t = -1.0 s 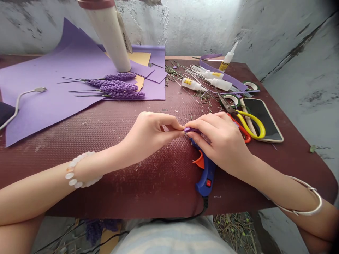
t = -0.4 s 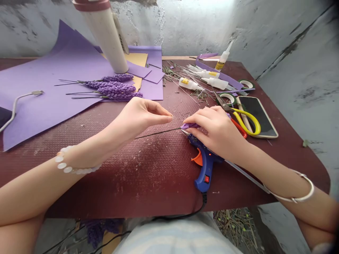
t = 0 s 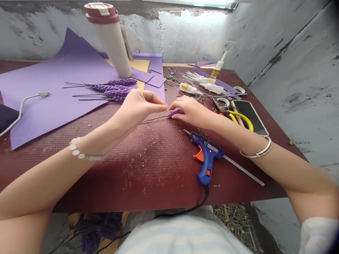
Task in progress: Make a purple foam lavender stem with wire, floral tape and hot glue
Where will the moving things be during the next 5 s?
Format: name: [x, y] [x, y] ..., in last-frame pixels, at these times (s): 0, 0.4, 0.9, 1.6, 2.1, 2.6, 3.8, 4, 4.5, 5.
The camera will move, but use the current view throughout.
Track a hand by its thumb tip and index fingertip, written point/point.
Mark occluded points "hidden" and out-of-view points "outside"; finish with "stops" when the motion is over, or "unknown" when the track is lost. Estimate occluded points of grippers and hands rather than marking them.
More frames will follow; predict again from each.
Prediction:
small white glue bottle with yellow label: [188, 88] [188, 88] [188, 88] [188, 88] [188, 88] [188, 88] [211, 78] [207, 86] hidden hidden
left hand: [168, 109]/[165, 109] [183, 124]/[178, 125] [183, 120]/[182, 124] [178, 116]/[176, 122] [170, 124]/[172, 127] [156, 103]/[150, 109] unknown
right hand: [174, 115]/[171, 112] [182, 121]/[179, 121] [182, 120]/[183, 122] [184, 121]/[186, 129] [221, 90]/[221, 92] [198, 100]/[200, 101] [212, 81]/[216, 79] [208, 86]/[210, 79] [192, 93]/[191, 90] [202, 89]/[196, 93]

